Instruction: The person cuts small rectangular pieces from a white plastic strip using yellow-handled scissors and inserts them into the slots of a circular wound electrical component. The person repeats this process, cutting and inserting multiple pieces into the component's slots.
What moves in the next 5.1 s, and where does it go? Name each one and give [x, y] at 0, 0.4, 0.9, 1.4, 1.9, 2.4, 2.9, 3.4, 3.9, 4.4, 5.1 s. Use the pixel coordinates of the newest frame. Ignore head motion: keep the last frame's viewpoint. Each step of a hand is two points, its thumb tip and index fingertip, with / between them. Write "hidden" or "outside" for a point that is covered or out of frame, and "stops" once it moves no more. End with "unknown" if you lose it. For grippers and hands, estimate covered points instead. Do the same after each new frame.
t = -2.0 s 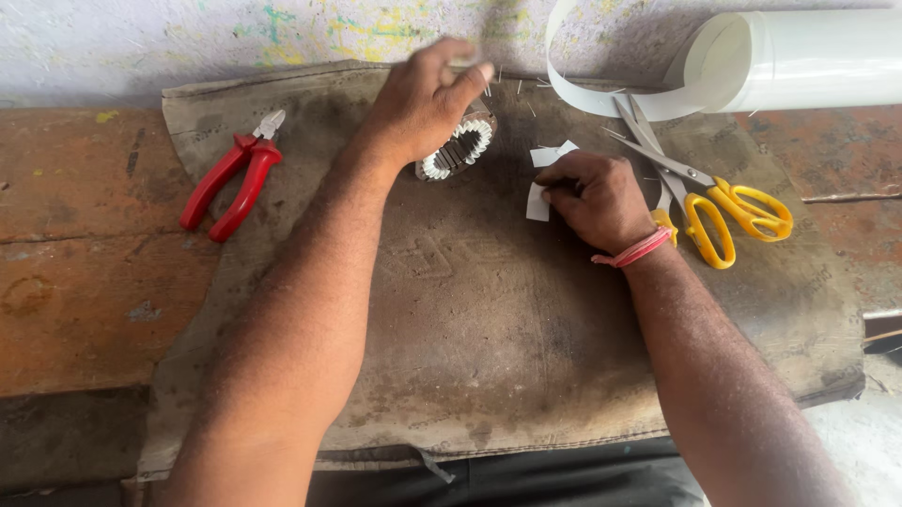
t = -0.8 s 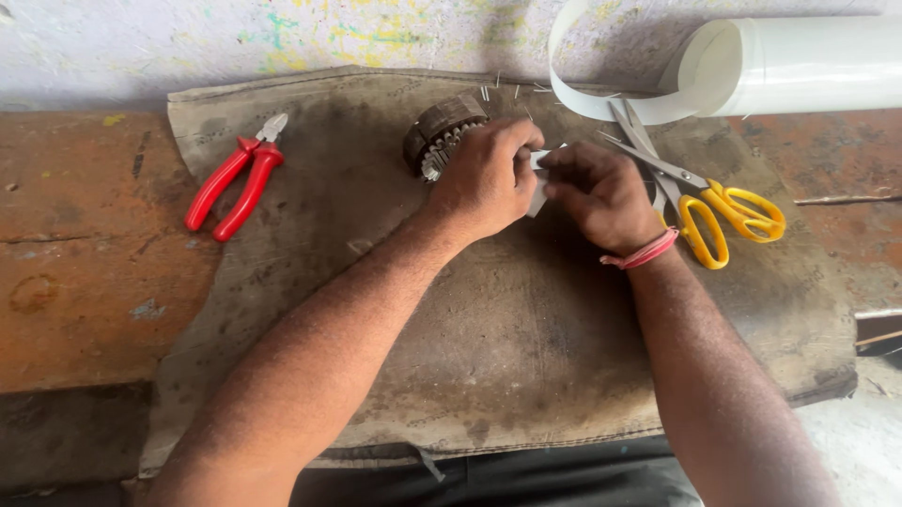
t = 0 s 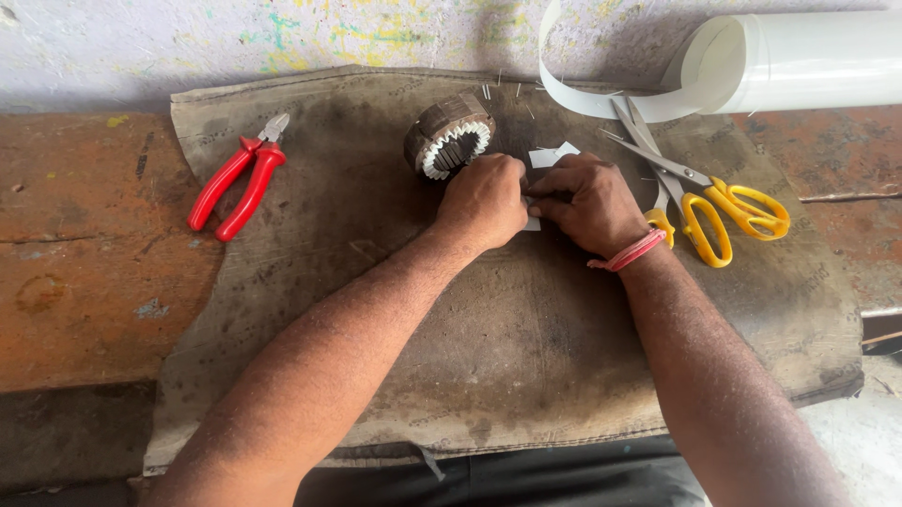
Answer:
smaller yellow-handled scissors: [710, 184] [710, 184] [710, 184] [710, 184] [710, 184] [710, 184] [710, 183] [726, 195] [670, 248] [666, 241] [656, 219]
left hand: [524, 202]/[513, 187] [518, 200]/[514, 190] [516, 201]/[519, 194] [514, 203]/[516, 205] [509, 205]/[517, 209] [499, 214]/[509, 208] [520, 210]/[511, 213] [527, 199]/[508, 196] [522, 200]/[508, 189] [519, 236]/[509, 224] [518, 237]/[509, 223]
right hand: [535, 210]/[530, 189] [535, 210]/[536, 195] [536, 212]/[536, 200] [536, 212]/[539, 205] [540, 216]/[540, 206] [568, 216]/[547, 199] [647, 148]/[644, 143] [643, 159]/[646, 154] [572, 212]/[572, 206] [556, 207]/[572, 204] [543, 205]/[548, 193]

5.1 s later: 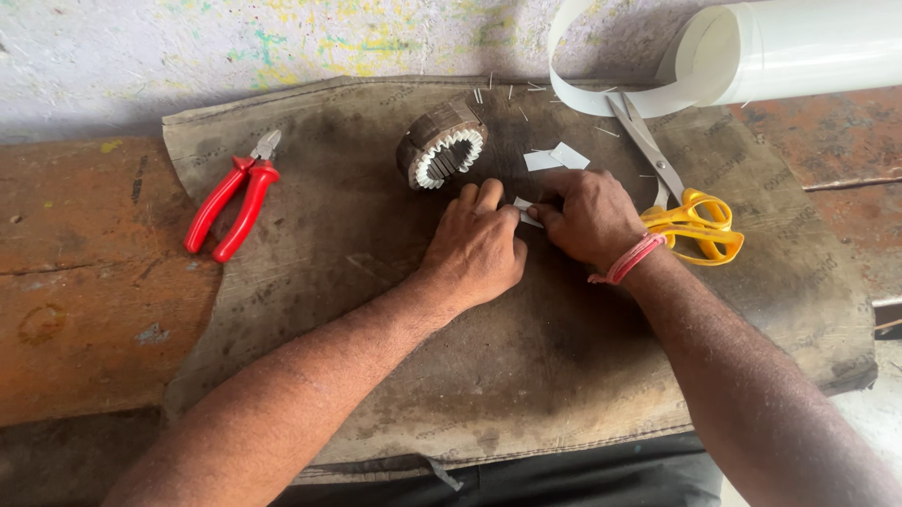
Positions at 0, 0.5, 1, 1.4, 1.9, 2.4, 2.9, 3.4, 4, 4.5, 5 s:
round slotted motor stator: [441, 146] [441, 146] [441, 146] [441, 146] [441, 146] [441, 146] [441, 146] [441, 146] [460, 136] [458, 132] [454, 131]
small white plastic piece: [527, 213] [524, 211] [527, 210] [528, 203] [521, 201] [523, 204] [528, 207] [527, 208] [468, 152] [446, 159] [439, 157]
smaller yellow-handled scissors: [648, 221] [641, 224] [640, 228] [645, 250] [630, 249] [636, 257] [664, 259] [649, 251] stops
left hand: [511, 243]/[501, 229] [511, 244]/[502, 229] [510, 244]/[502, 228] [515, 255]/[503, 227] [497, 225]/[520, 161] [497, 237]/[509, 166] [515, 213]/[526, 167] [521, 210]/[523, 192] [465, 88]/[461, 98] [460, 98]/[450, 101] [459, 101]/[449, 112]
right hand: [534, 210]/[540, 197] [534, 208]/[538, 190] [536, 200]/[541, 190] [553, 213]/[547, 199] [548, 231]/[523, 204] [550, 244]/[526, 221] [562, 234]/[553, 220] [539, 206]/[535, 190] [482, 179]/[477, 170] [463, 180]/[454, 168] [470, 174]/[446, 163]

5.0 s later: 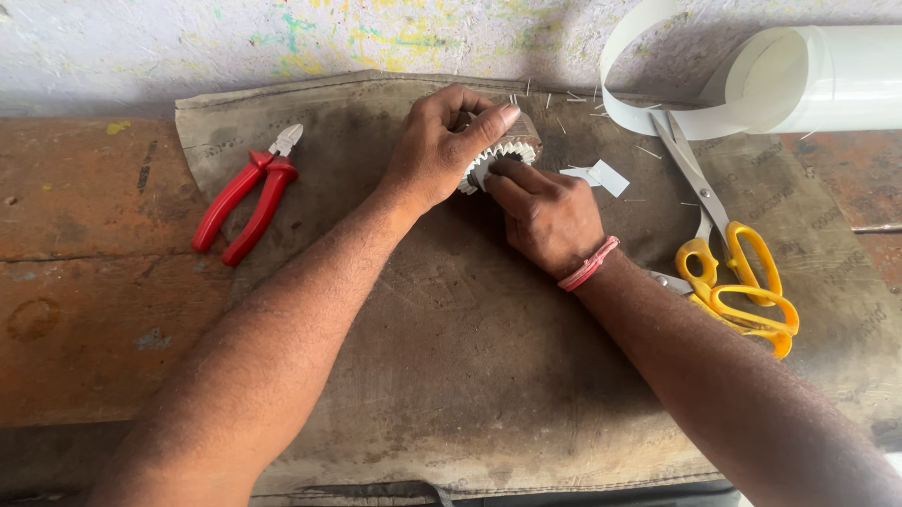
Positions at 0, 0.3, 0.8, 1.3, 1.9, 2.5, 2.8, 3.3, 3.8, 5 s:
round slotted motor stator: [498, 146] [499, 149] [499, 150] [500, 149] [502, 156] [502, 185] stops
small white plastic piece: [481, 173] [482, 174] [488, 179] [487, 178] [492, 179] [585, 230] [568, 205] [563, 209] [592, 278] [583, 207]
smaller yellow-handled scissors: [693, 290] [693, 290] [693, 290] [693, 290] [693, 290] [693, 290] [700, 297] [667, 253] stops
larger yellow-handled scissors: [715, 207] [715, 207] [715, 207] [715, 207] [715, 207] [715, 207] [715, 207] [715, 207] [715, 208] [730, 248]
left hand: [509, 117]/[494, 126] [510, 117]/[493, 128] [510, 117]/[496, 122] [509, 116]/[495, 122] [507, 115]/[485, 100] [573, 225]/[584, 219] [563, 201]/[564, 198] [566, 207]/[561, 204] [597, 276]/[588, 281] [581, 210]/[575, 212]
right hand: [512, 194]/[488, 181] [508, 199]/[487, 183] [517, 203]/[497, 164] [500, 200]/[491, 168] [508, 194]/[514, 194] [617, 251]/[629, 236] [676, 285]/[675, 262] [697, 221]/[717, 204] [698, 269]/[724, 235] [778, 318]/[741, 248]

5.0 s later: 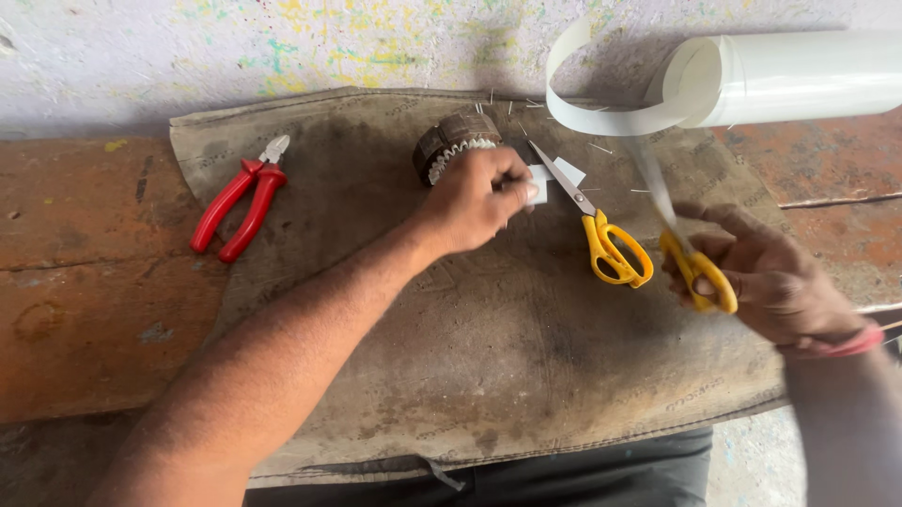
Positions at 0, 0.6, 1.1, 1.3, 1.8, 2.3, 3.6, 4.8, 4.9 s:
small white plastic piece: [534, 189] [533, 85] [541, 57] [537, 55] [532, 57] [535, 56] [531, 53] [535, 236] [530, 239]
larger yellow-handled scissors: [668, 220] [582, 207] [571, 203] [569, 203] [567, 203] [567, 204] [569, 202] [675, 196] [675, 196]
left hand: [533, 191]/[528, 194] [542, 88]/[537, 94] [551, 56]/[551, 68] [547, 50]/[546, 65] [543, 56]/[546, 66] [543, 55]/[547, 62] [544, 52]/[543, 65] [532, 221]/[527, 220] [527, 225]/[524, 224]
right hand: [705, 271]/[673, 216] [603, 279]/[567, 212] [568, 290]/[561, 214] [563, 292]/[562, 212] [561, 293]/[560, 213] [560, 292]/[559, 213] [560, 289]/[561, 219] [595, 242]/[611, 208] [604, 227]/[616, 200]

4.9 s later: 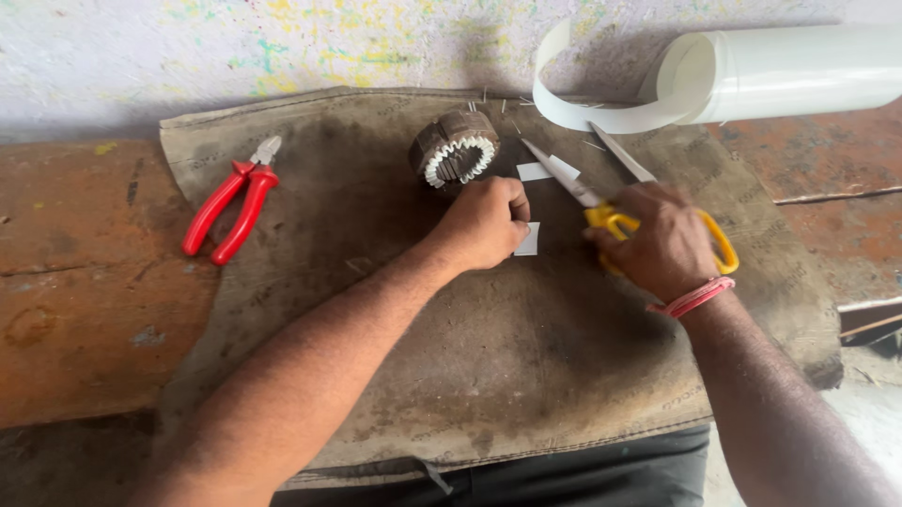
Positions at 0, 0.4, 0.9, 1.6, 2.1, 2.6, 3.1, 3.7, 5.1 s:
smaller yellow-handled scissors: [595, 207] [623, 200] [623, 200] [623, 200] [623, 200] [623, 200] [623, 200] [623, 200] hidden
left hand: [524, 226]/[521, 225] [511, 232]/[511, 208] [520, 234]/[516, 214] [519, 234]/[513, 221] [518, 231]/[513, 222] [517, 230]/[511, 223] [520, 230]/[516, 218] [508, 234]/[510, 226] [552, 253]/[524, 240]
right hand: [601, 227]/[613, 201] [534, 241]/[533, 217] [533, 240]/[535, 221] [533, 237]/[538, 222] [532, 237]/[537, 220] [530, 235]/[535, 220] [533, 237]/[539, 224] [531, 238]/[536, 230] [619, 192]/[611, 155]

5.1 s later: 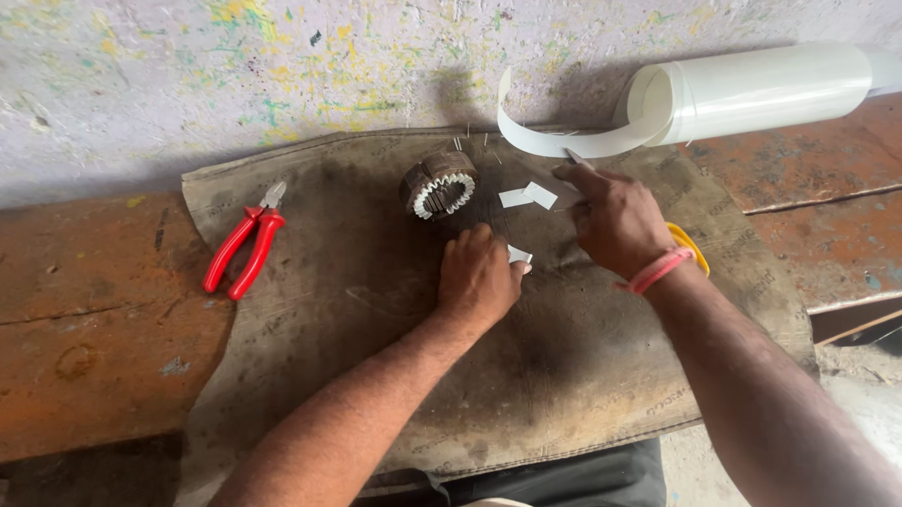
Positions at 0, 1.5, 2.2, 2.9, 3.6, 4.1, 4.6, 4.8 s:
small white plastic piece: [519, 256] [517, 252] [518, 260] [517, 241] [516, 241] [514, 247] [512, 244] [516, 235]
smaller yellow-handled scissors: hidden [621, 270] [653, 288] [610, 267] [616, 273] [623, 284] [599, 294] [599, 294]
left hand: [526, 267]/[500, 257] [497, 282]/[492, 271] [508, 289]/[494, 264] [497, 238]/[515, 201] [485, 247]/[507, 216] [495, 246]/[506, 226] [508, 251]/[502, 243] [498, 242]/[502, 230]
right hand: [576, 209]/[567, 178] [534, 246]/[543, 248] [555, 241]/[555, 238] [548, 271]/[524, 240] [547, 284]/[524, 250] [547, 291]/[518, 258] [533, 269]/[531, 254] [528, 233]/[523, 226]

